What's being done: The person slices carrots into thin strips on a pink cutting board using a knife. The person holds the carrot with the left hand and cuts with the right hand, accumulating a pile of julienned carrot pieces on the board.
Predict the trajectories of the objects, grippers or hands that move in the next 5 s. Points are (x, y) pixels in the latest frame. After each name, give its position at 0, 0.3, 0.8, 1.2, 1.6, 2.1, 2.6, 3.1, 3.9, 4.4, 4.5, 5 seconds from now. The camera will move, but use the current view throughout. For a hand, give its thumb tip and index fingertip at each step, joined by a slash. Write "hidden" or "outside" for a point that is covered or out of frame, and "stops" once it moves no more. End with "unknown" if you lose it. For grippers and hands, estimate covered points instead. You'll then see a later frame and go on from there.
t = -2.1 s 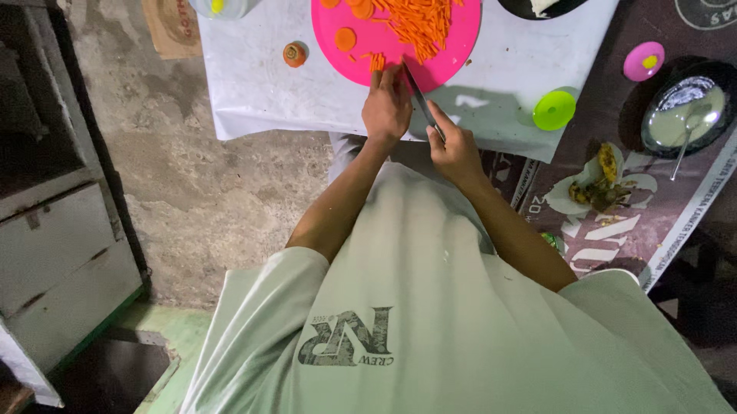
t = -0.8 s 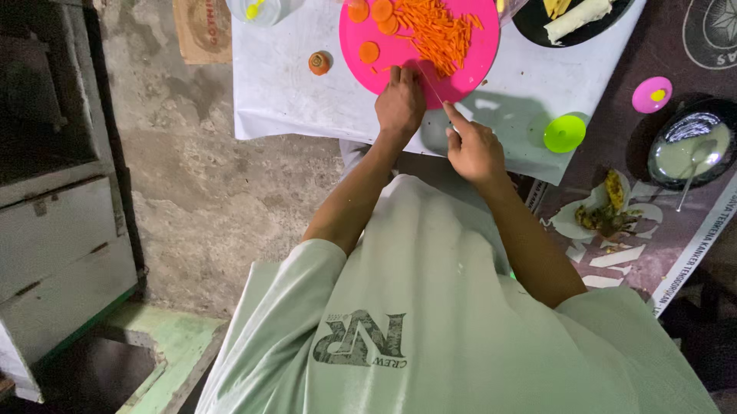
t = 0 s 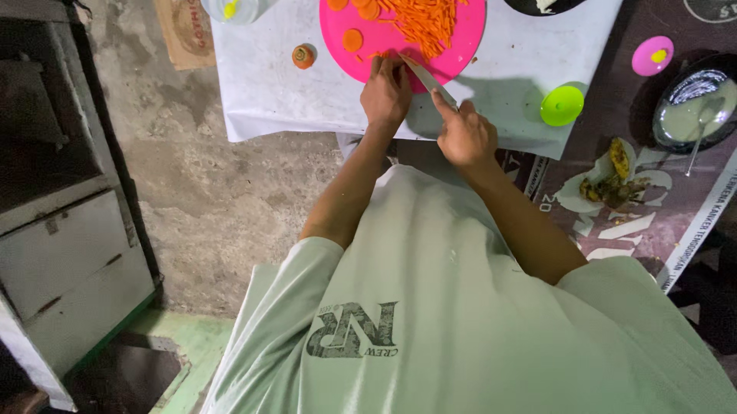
kitchen knife: (434, 86) (438, 78) (433, 92) (436, 90) (435, 85) (438, 84) (436, 89) (444, 96) (453, 92) (445, 91) (461, 104) (457, 94)
left hand: (404, 68)/(401, 65) (404, 70)/(400, 67) (403, 69)/(399, 65) (402, 69)/(397, 65) (402, 70)/(398, 66) (404, 69)/(397, 68) (403, 71)/(398, 68) (398, 75)/(393, 74) (394, 79)/(388, 76) (406, 40)/(396, 40) (405, 26)/(398, 24) (385, 80)/(369, 73)
right hand: (448, 125)/(436, 91) (448, 115)/(434, 80) (443, 119)/(436, 91) (443, 115)/(440, 87) (442, 110)/(438, 82) (441, 110)/(441, 82) (445, 117)/(441, 90) (465, 126)/(456, 99) (473, 119)/(465, 97) (459, 116)/(455, 92) (459, 110)/(456, 89) (455, 104)/(457, 78)

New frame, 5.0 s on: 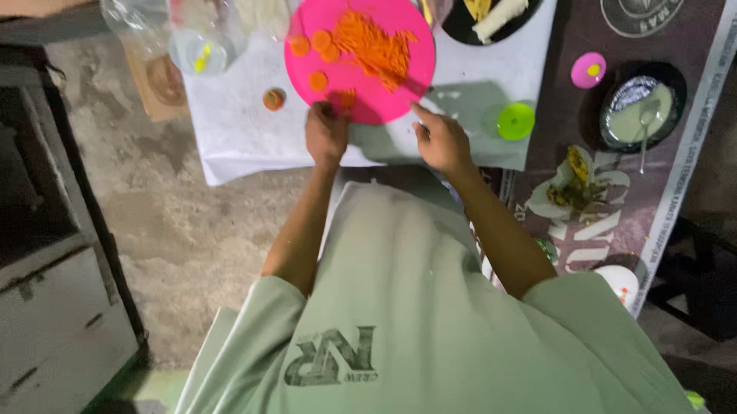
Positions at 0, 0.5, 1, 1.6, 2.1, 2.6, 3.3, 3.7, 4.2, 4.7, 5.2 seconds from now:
kitchen knife: (415, 113) (385, 138) (393, 147) (394, 152) (392, 153) (386, 157) (391, 155) (388, 149) (390, 145) (393, 149) (384, 145)
small bunch of carrot strips: (347, 99) (360, 105) (371, 105) (369, 107) (369, 107) (369, 106) (371, 100) (369, 100) (369, 98) (366, 93) (343, 99)
left hand: (348, 107)/(332, 102) (364, 107)/(352, 106) (368, 115)/(358, 108) (376, 134)/(380, 106) (380, 134)/(380, 107) (377, 133)/(378, 105) (373, 137)/(376, 101) (375, 139)/(374, 103) (374, 137)/(373, 98) (373, 125)/(366, 99) (355, 114)/(346, 105)
right hand: (414, 122)/(412, 98) (397, 163)/(395, 134) (401, 171)/(402, 147) (397, 173)/(401, 148) (392, 174)/(399, 147) (386, 181)/(390, 154) (390, 174)/(396, 149) (388, 173)/(393, 146) (390, 170)/(395, 145) (397, 167)/(398, 141) (393, 164)/(386, 138)

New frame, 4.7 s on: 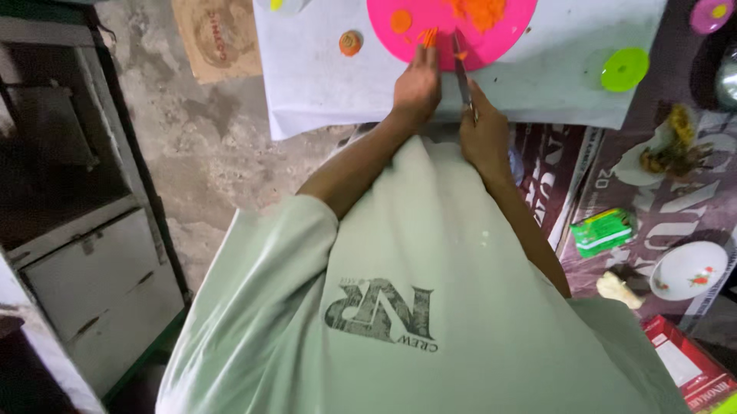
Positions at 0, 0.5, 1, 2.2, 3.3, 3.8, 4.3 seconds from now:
kitchen knife: (464, 83) (454, 78) (458, 54) (446, 51) (442, 44) (435, 47) (439, 51)
small bunch of carrot strips: (430, 38) (407, 35) (410, 24) (384, 17) stops
left hand: (435, 72)/(432, 40) (419, 53)/(411, 43) (403, 46)/(399, 44) (411, 33)/(407, 33) (420, 48)/(414, 32) (418, 53)/(406, 29) (421, 59)/(408, 36)
right hand: (467, 104)/(471, 74) (463, 100)/(457, 72) (466, 74)/(466, 54) (452, 71)/(452, 47) stops

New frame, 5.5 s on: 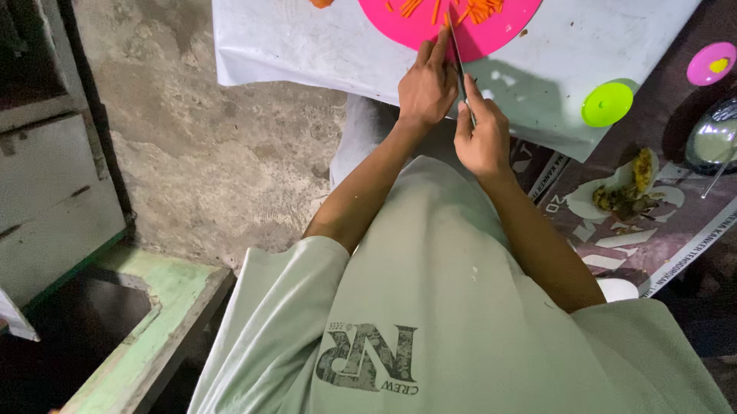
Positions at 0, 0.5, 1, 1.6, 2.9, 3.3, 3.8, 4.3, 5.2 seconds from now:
kitchen knife: (459, 71) (461, 75) (470, 63) (475, 67) (475, 60) (470, 61) (479, 70) (484, 86) (491, 71)
left hand: (449, 67)/(442, 26) (448, 65)/(447, 29) (460, 64)/(460, 27) (461, 64)/(457, 23) (460, 62)/(461, 16) (460, 60)/(457, 17) (465, 19)/(460, 12) (459, 7)/(465, 10) (447, 22)/outside
right hand: (463, 107)/(469, 75) (463, 111)/(469, 82) (468, 104)/(476, 71) (475, 96)/(479, 65) (478, 87)/(480, 58) (470, 91)/(474, 58) (488, 94)/(484, 59) (497, 107)/(489, 74) (493, 110)/(498, 78)

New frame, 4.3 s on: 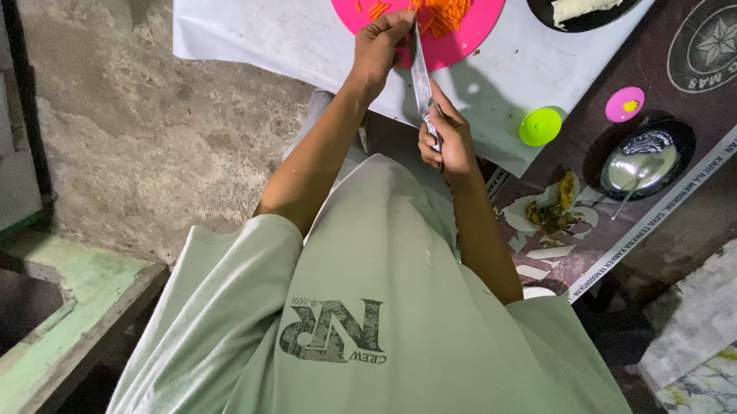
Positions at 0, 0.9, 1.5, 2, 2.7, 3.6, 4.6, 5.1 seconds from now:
kitchen knife: (423, 90) (431, 79) (441, 81) (417, 66) (424, 73) (419, 81) (417, 79) (420, 75)
left hand: (407, 18)/(412, 22) (395, 28)/(399, 3) (394, 35)/(387, 22) (403, 71)/(403, 55) (406, 80)/(414, 43) (408, 72)/(409, 40) (378, 27)/(366, 34) (379, 34)/(373, 36)
right hand: (433, 109)/(428, 79) (431, 115)/(437, 87) (437, 111)/(446, 82) (421, 105)/(426, 73) (426, 102)/(430, 73) (422, 109)/(427, 80) (419, 109)/(425, 79) (420, 103)/(426, 70)

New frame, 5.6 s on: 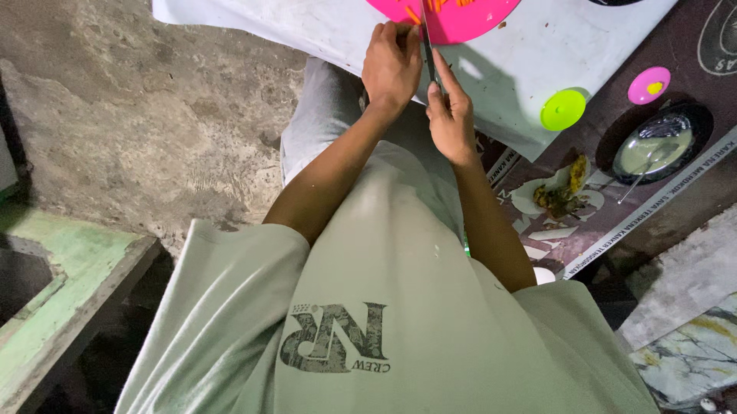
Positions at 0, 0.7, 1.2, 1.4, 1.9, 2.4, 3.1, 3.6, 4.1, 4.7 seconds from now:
left hand: (414, 30)/(408, 30) (409, 49)/(407, 6) (410, 48)/(408, 5) (411, 49)/(408, 4) (411, 50)/(409, 4) (411, 54)/(406, 5) (412, 58)/(409, 5) stops

